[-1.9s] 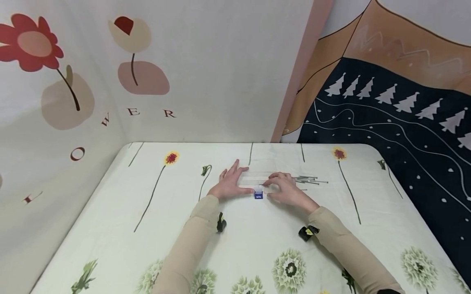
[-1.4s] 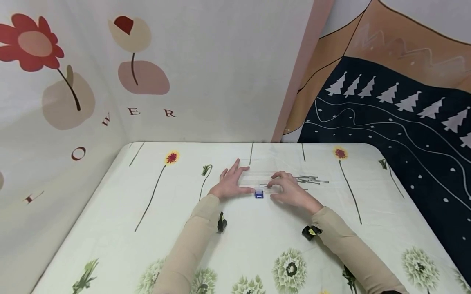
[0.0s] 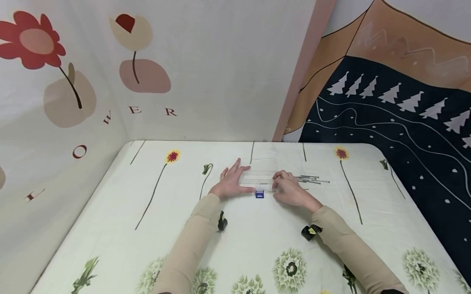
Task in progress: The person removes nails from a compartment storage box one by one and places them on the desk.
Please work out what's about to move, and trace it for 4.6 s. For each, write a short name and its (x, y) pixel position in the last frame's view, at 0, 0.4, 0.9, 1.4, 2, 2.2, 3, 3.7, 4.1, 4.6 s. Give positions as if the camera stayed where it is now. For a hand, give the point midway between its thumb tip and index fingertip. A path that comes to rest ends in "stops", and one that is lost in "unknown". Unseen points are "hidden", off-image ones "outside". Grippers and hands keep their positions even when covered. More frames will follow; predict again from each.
small metal nail: (274, 187) (274, 187) (274, 187) (277, 183) (283, 180) (284, 178) (300, 175) (310, 186) (313, 191) (314, 191)
right hand: (268, 194) (268, 192) (268, 191) (271, 184) (278, 179) (279, 179) (295, 175) (306, 186) (308, 190) (306, 184)

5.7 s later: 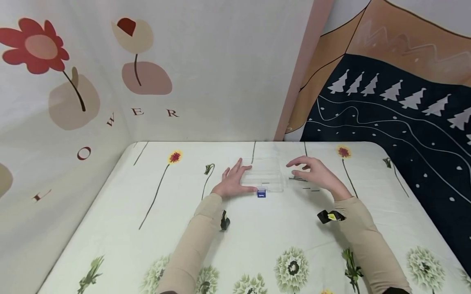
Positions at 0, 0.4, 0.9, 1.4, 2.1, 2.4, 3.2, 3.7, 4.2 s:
right hand: (284, 169) (272, 177) (265, 185) (263, 189) (260, 190) (260, 192) (263, 185) (264, 187) (264, 192)

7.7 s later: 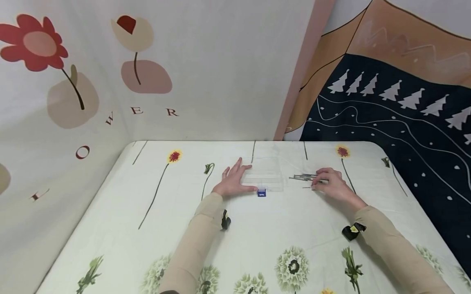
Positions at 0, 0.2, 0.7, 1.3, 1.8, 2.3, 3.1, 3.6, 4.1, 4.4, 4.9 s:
right hand: (307, 186) (310, 186) (312, 185) (301, 180) (286, 178) (271, 183) (265, 190) stops

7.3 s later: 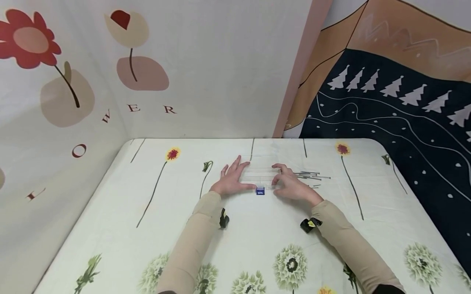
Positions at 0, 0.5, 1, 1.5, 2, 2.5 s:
small metal nail: (272, 185) (272, 185) (272, 185) (275, 180) (286, 177) (298, 179)
right hand: (269, 191) (267, 188) (267, 187) (270, 181) (280, 178) (292, 180)

